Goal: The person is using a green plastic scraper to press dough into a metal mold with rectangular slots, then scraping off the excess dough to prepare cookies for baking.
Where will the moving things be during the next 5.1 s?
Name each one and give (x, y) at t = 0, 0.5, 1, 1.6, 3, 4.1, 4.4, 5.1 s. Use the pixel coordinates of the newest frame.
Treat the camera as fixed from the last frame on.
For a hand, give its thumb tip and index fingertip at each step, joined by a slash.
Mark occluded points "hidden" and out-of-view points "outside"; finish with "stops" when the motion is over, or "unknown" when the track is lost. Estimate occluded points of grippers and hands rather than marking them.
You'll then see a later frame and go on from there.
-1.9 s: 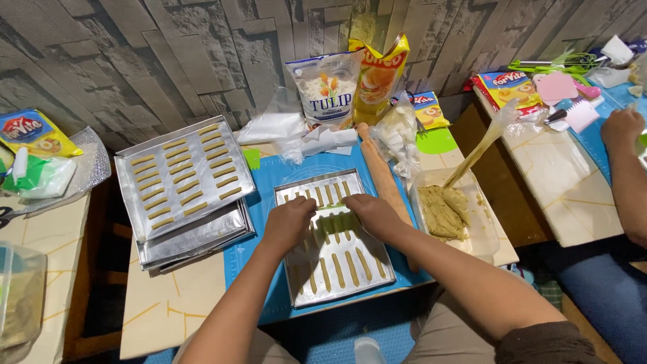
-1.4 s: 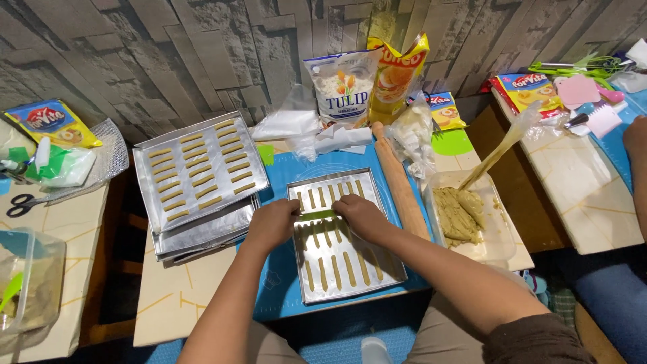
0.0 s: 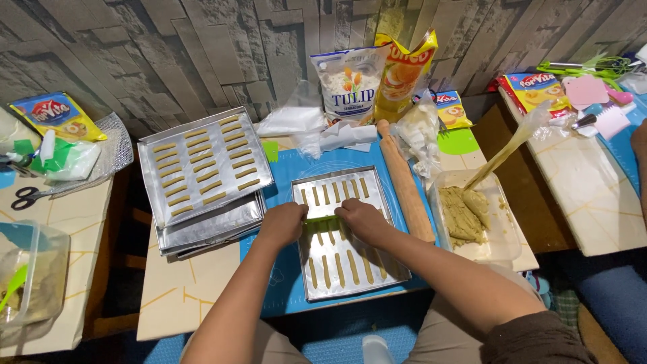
green plastic scraper: (321, 222) (322, 223) (325, 213) (421, 174) (531, 202) (504, 126) (503, 116) (312, 215)
left hand: (297, 220)/(304, 221) (297, 222)/(305, 219) (301, 212)/(306, 211) (314, 197)/(319, 192) (327, 198)/(329, 196) (289, 190)/(292, 185) (290, 192)/(291, 188) (292, 212)/(300, 207)
right hand: (345, 216)/(336, 213) (345, 217)/(336, 212) (349, 208)/(344, 204) (440, 184)/(437, 174) (544, 209)/(554, 201) (509, 144)/(523, 141) (506, 136)/(518, 134) (334, 209)/(327, 209)

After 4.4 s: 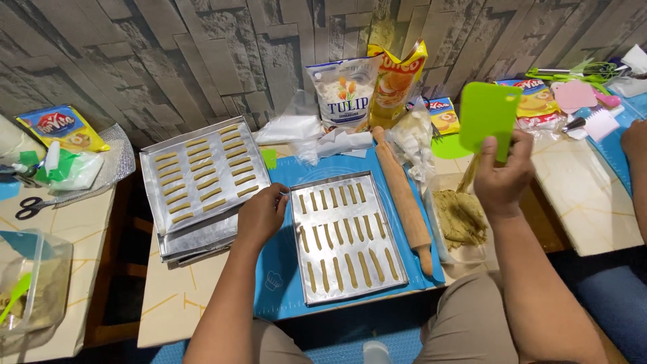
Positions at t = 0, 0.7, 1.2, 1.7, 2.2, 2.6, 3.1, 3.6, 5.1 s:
green plastic scraper: (488, 120) (309, 220) (311, 223) (311, 223) (311, 224) (311, 229) (311, 229) (320, 228) (315, 245)
left hand: (286, 198)/(288, 194) (289, 218)/(297, 212) (290, 225)/(296, 223) (290, 225)/(295, 224) (289, 225)/(296, 224) (290, 233)/(300, 228) (290, 233)/(301, 229) (302, 229)/(306, 227) (295, 242)/(305, 242)
right hand: (492, 139)/(504, 138) (330, 214)/(324, 214) (332, 214)/(317, 212) (330, 215)/(317, 214) (331, 216)/(318, 215) (332, 220)/(319, 220) (334, 222)/(318, 222) (344, 222)/(333, 220) (337, 240)/(325, 238)

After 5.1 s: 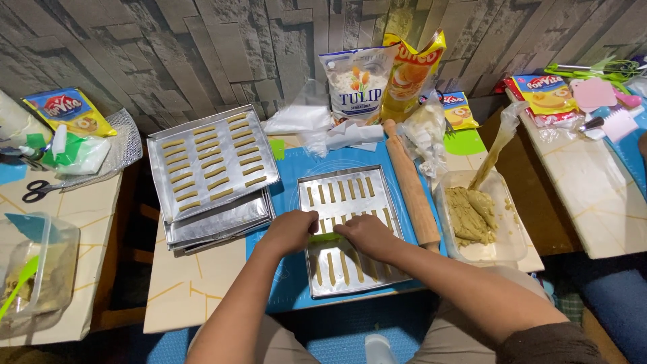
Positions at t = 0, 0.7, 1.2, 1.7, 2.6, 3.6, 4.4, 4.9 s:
green plastic scraper: (325, 238) (326, 245) (330, 240) (360, 230) (370, 230) (371, 235) (389, 204) (508, 184)
left hand: (305, 234)/(315, 234) (303, 245)/(315, 243) (309, 237)/(319, 237) (340, 229)/(345, 227) (351, 232)/(355, 230) (352, 235)/(357, 233) (344, 202)/(344, 198) (337, 202)/(339, 198)
right hand: (347, 233)/(334, 231) (347, 236)/(335, 238) (354, 234)/(339, 232) (389, 224)/(372, 222) (395, 227)/(381, 223) (394, 230)/(376, 227) (409, 206)/(401, 199) (515, 196)/(517, 188)

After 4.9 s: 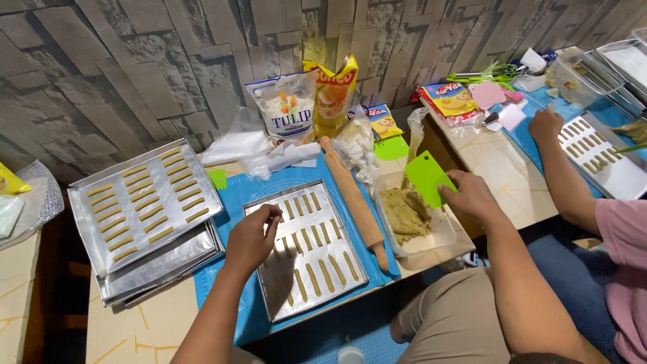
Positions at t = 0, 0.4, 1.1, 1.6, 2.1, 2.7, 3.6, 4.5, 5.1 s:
green plastic scraper: (430, 179) (437, 173) (414, 189) (382, 202) (387, 198) (396, 195) (404, 181) (314, 240) (315, 246)
left hand: (278, 220)/(280, 216) (281, 223)/(284, 219) (283, 224)/(286, 220) (281, 223)/(285, 219) (279, 223)/(283, 219) (277, 223)/(281, 218) (278, 223)/(282, 219) (242, 215)/(249, 208) (246, 216)/(253, 211)
right hand: (437, 188)/(438, 181) (452, 184)/(450, 174) (420, 201)/(431, 197) (385, 216)/(393, 213) (390, 209)/(403, 206) (397, 203)/(410, 202) (410, 190)/(419, 189) (338, 234)/(322, 230) (338, 239)/(321, 236)

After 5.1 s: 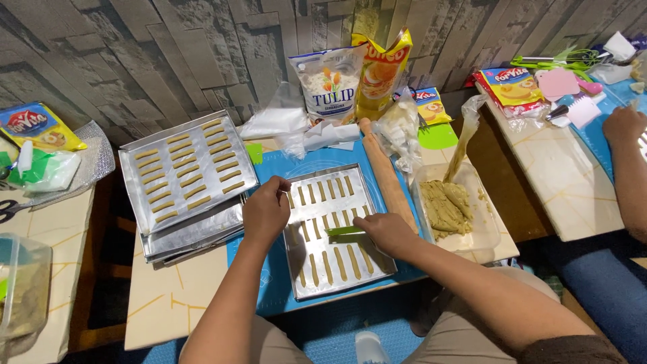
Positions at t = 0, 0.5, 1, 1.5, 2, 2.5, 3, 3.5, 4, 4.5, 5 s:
green plastic scraper: (346, 232) (347, 239) (368, 210) (441, 188) (415, 186) (391, 190) (372, 180) (339, 180) (348, 165) (357, 160) (392, 148)
left hand: (281, 194)/(289, 190) (282, 194)/(289, 190) (281, 194)/(289, 189) (285, 196)/(292, 190) (284, 196)/(292, 191) (284, 195)/(291, 190) (281, 194)/(289, 189) (281, 199)/(289, 191) (308, 217)/(308, 216) (304, 217)/(305, 215) (327, 201)/(326, 202)
right hand: (370, 227)/(354, 222) (373, 230)/(352, 225) (394, 217)/(382, 199) (448, 199)/(455, 187) (418, 209)/(424, 202) (404, 205)/(405, 204) (390, 193)/(389, 180) (359, 191)/(357, 183) (366, 176)/(365, 169) (374, 172)/(373, 166) (406, 162)/(406, 154)

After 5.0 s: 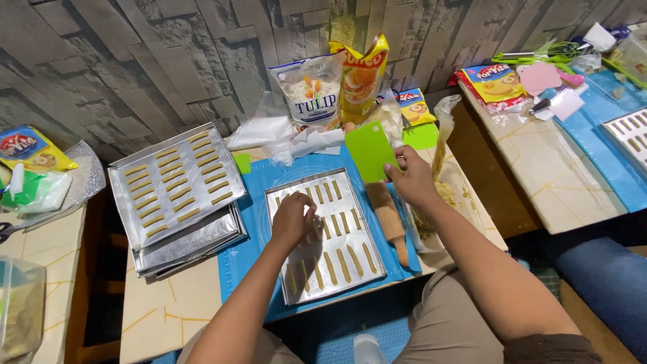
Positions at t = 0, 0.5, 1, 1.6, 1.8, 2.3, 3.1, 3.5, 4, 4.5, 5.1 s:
green plastic scraper: (372, 153) (408, 138) (408, 141) (402, 144) (402, 145) (387, 150) (366, 160) (333, 201) (331, 213) stops
metal baking tray with dough strips: (323, 236) (323, 236) (323, 236) (323, 236) (323, 236) (324, 237) (309, 202) stops
left hand: (313, 209)/(312, 209) (403, 216)/(403, 218) (403, 227)/(409, 221) (387, 233)/(390, 225) (382, 283)/(384, 268) (340, 297)/(343, 273) (321, 255)/(321, 236) (296, 216)/(287, 198) (310, 221)/(312, 215) (315, 215)/(315, 216) (313, 216)/(313, 216)
right hand: (386, 166)/(386, 158) (421, 154)/(425, 148) (422, 157)/(427, 149) (415, 160)/(420, 152) (417, 160)/(421, 152) (401, 164)/(407, 158) (382, 172)/(383, 163) (354, 198)/(349, 193) (349, 206)/(337, 200) stops

